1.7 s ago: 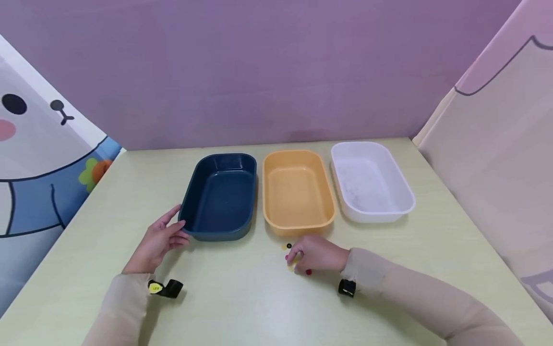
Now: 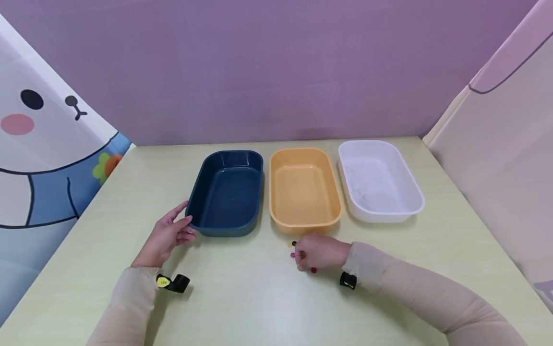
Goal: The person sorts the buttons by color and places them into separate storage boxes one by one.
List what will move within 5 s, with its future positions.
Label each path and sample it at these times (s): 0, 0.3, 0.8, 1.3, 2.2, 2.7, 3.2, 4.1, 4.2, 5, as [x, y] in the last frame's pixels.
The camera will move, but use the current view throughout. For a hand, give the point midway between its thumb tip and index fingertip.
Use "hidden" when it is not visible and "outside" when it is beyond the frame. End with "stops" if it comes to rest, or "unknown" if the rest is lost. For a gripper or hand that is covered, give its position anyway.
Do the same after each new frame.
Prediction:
small yellow button: hidden hidden [279, 210] [253, 196] [228, 190] [224, 188] [233, 202] stops
right hand: [298, 269] [294, 259] [273, 218] [253, 196] [228, 190] [226, 185] [231, 190] [278, 237] [286, 242] [308, 259]

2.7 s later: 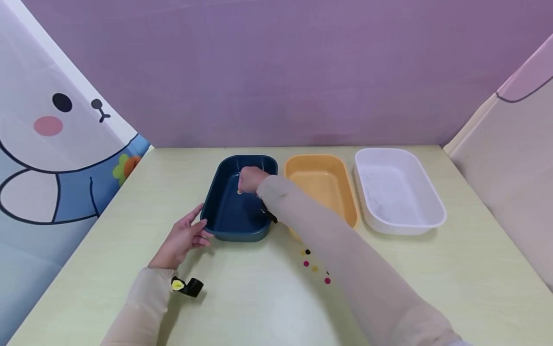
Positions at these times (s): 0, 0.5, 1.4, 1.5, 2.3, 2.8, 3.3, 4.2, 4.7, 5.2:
small yellow button: [239, 192] [247, 206] stops
small yellow button: [315, 269] [315, 269] [315, 269] [315, 269] [315, 269] [317, 268] [315, 265] [310, 258] [284, 206] [249, 194]
right hand: [240, 189] [246, 194] [293, 244] [300, 250] [321, 268] [316, 272] [315, 272] [310, 257] [284, 206] [250, 193]

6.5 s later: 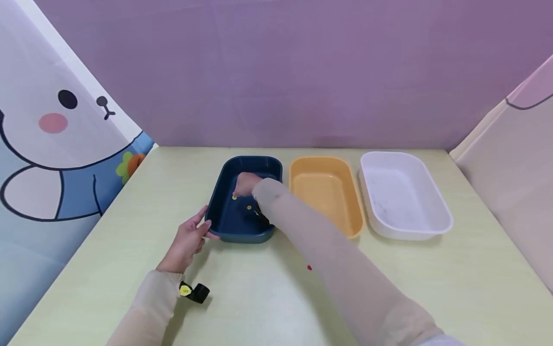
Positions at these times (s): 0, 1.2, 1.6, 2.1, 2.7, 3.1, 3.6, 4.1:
small yellow button: [234, 197] [233, 209] stops
right hand: [236, 192] [248, 202] [294, 246] [351, 253] [368, 262] [367, 269] stops

